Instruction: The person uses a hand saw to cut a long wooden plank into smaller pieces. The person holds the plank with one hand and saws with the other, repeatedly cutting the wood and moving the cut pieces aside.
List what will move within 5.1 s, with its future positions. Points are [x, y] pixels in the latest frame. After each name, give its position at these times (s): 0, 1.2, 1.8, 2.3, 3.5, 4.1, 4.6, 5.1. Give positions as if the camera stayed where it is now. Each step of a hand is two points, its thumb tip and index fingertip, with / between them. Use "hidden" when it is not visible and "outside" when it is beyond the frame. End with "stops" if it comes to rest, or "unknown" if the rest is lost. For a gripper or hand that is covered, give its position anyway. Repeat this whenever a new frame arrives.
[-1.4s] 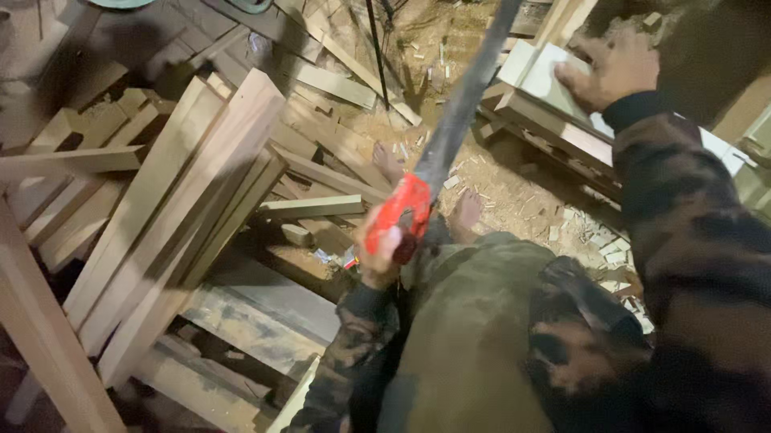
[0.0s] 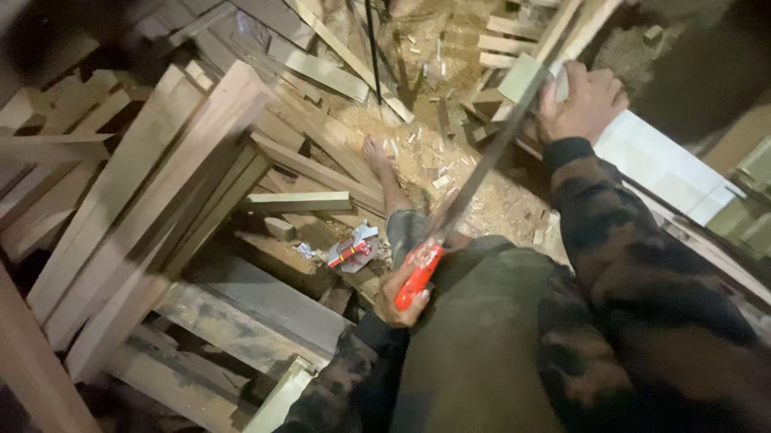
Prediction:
hand saw with red handle: [464, 202] [428, 171] [459, 191] [369, 151] [478, 184] [455, 212] [448, 221] [455, 216]
pale wooden plank with notched ends: [626, 142] [607, 137] [634, 158] [633, 118] [602, 159] [606, 157] stops
left hand: [427, 284]/[431, 246] [372, 279]/[379, 245] [422, 258]/[423, 227] [330, 244]/[338, 219] [446, 263]/[443, 238] [405, 325]/[408, 286] [399, 341]/[401, 299] [409, 298]/[415, 270]
right hand: [553, 84]/[568, 76] [576, 128]/[586, 112] [550, 114]/[583, 83] [704, 88]/[730, 80] [533, 102]/[552, 105] [539, 94]/[550, 95] [537, 97]/[551, 99] [535, 88]/[551, 95]

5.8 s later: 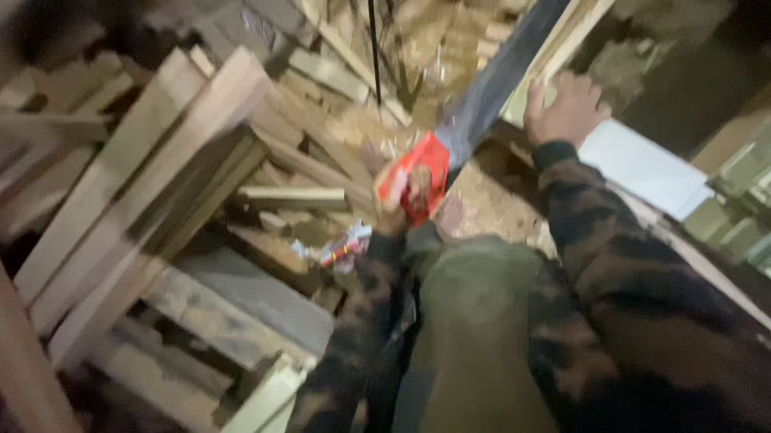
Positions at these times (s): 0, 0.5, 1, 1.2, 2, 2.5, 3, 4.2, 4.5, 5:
hand saw with red handle: [467, 120] [443, 133] [458, 132] [464, 137] [469, 129] [473, 108] [469, 140] [501, 134] [484, 167] [499, 146]
left hand: [401, 174]/[412, 167] [374, 209]/[394, 191] [375, 210]/[399, 194] [377, 199]/[402, 212] [383, 188]/[409, 202] [399, 176]/[414, 201] [395, 213]/[411, 204] [481, 215]/[478, 178] [452, 265]/[454, 223] [463, 244]/[461, 205]
right hand: [535, 87]/[554, 87] [541, 90]/[542, 75] [547, 93]/[550, 81] [542, 85]/[559, 83] [552, 78]/[564, 79] [551, 84]/[561, 82] [543, 85]/[560, 86] [544, 88]/[567, 75] stops

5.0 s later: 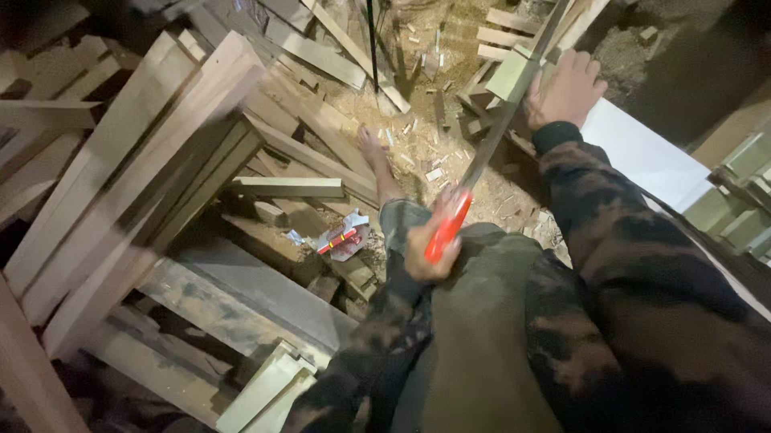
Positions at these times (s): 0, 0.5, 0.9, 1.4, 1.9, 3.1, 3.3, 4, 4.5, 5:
hand saw with red handle: [493, 142] [495, 139] [476, 164] [477, 158] [494, 115] [482, 166] [484, 168] [487, 182] [487, 169] [538, 88]
left hand: [456, 241]/[454, 201] [452, 235]/[453, 196] [426, 264]/[431, 224] [424, 268]/[429, 225] [453, 194]/[454, 158] [443, 254]/[436, 219] [449, 253]/[442, 220] [444, 286]/[442, 237] [456, 269]/[452, 226] [512, 182]/[504, 147]
right hand: [540, 77]/[564, 66] [544, 81]/[565, 67] [545, 80]/[564, 69] [546, 83]/[561, 74] [543, 84]/[558, 78] [540, 86]/[554, 109] [536, 82]/[544, 107] [538, 83]/[542, 105] [544, 104]/[547, 99] [548, 107]/[554, 87]

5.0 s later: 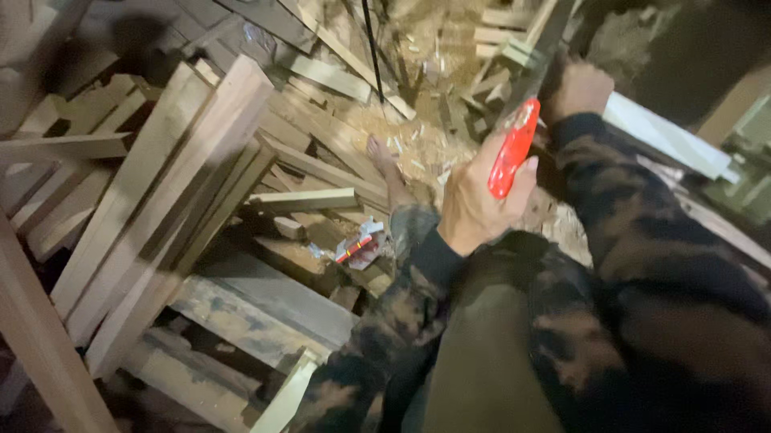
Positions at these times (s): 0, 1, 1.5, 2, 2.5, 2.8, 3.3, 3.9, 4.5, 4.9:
hand saw with red handle: [536, 75] [485, 155] [511, 101] [481, 127] [455, 112] [468, 133] [486, 90] [466, 116] [476, 95] [486, 79]
pale wooden plank with notched ends: [622, 112] [626, 117] [619, 115] [628, 120] [628, 104] [630, 103] [638, 109] [631, 113] [636, 113] [638, 103]
left hand: [519, 172]/[508, 138] [447, 260]/[444, 221] [480, 195]/[469, 165] [408, 211]/[425, 187] [382, 180]/[406, 199] [384, 204]/[408, 213] [411, 138]/[436, 140] [379, 170]/[397, 199] [394, 148]/[408, 173] [398, 148]/[412, 180]
right hand: [560, 93]/[564, 72] [554, 85]/[563, 73] [561, 87]/[567, 69] [550, 86]/[558, 57] [530, 77]/[567, 62] [540, 82]/[570, 66] [535, 81]/[569, 61] [530, 80]/[567, 58] [547, 82]/[568, 65] [533, 84]/[568, 57]

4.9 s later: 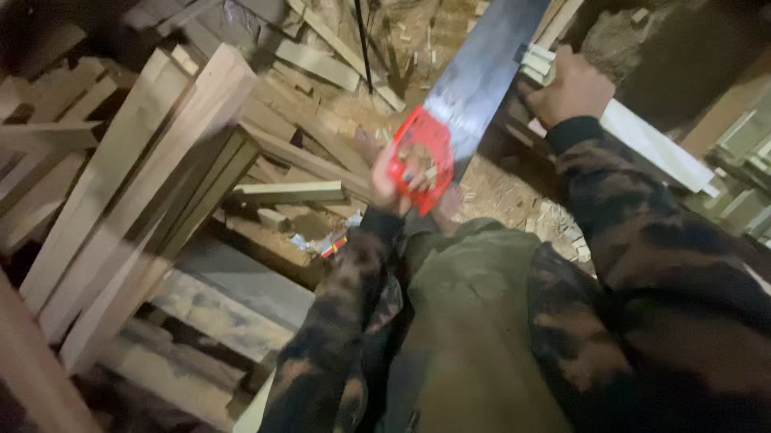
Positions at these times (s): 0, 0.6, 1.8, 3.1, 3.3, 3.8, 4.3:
hand saw with red handle: [472, 87] [480, 81] [478, 141] [473, 139] [496, 101] [501, 90] [477, 109]
left hand: [382, 153]/[395, 186] [393, 118]/[408, 143] [429, 240]/[430, 211] [415, 248]/[417, 218] [456, 192]/[453, 166] [455, 173]/[457, 148] [404, 186]/[419, 163]
right hand: [517, 94]/[551, 70] [521, 93]/[554, 77] [543, 63]/[556, 82] [540, 65]/[555, 86] [543, 55]/[562, 80] [545, 56]/[562, 79] [557, 47]/[557, 70]

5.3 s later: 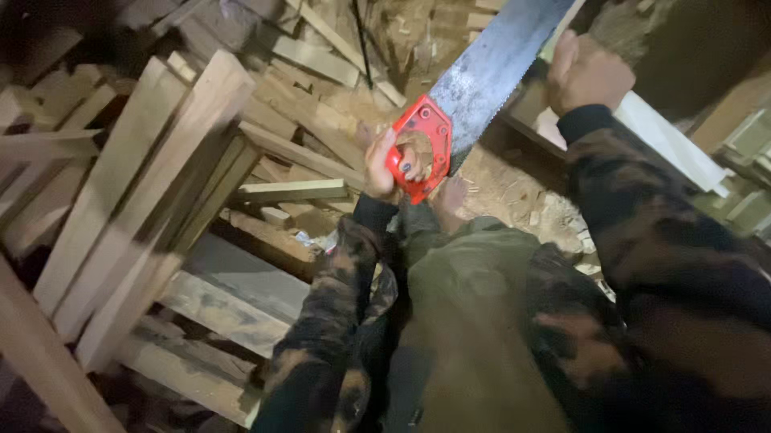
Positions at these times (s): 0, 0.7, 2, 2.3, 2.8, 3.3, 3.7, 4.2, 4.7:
hand saw with red handle: [475, 90] [480, 95] [477, 85] [483, 85] [453, 115] [482, 67] [442, 117] [468, 157] [477, 146]
pale wooden plank with notched ends: [629, 112] [629, 130] [626, 125] [618, 137] [626, 123] [625, 116] [604, 144] [602, 143] [609, 132]
left hand: [380, 149]/[397, 170] [380, 142]/[402, 146] [382, 124]/[391, 137] [392, 113]/[407, 121] [343, 174]/[362, 180] [388, 113]/[411, 113] [373, 204]/[381, 178] [431, 229]/[430, 200] [447, 231]/[444, 204]
right hand: [559, 54]/[560, 76] [565, 49]/[563, 68] [558, 56]/[558, 77] [559, 54]/[560, 70] [560, 52]/[558, 79] [562, 51]/[562, 75] [529, 103]/[545, 84] [540, 84]/[562, 77] [537, 90]/[555, 82]

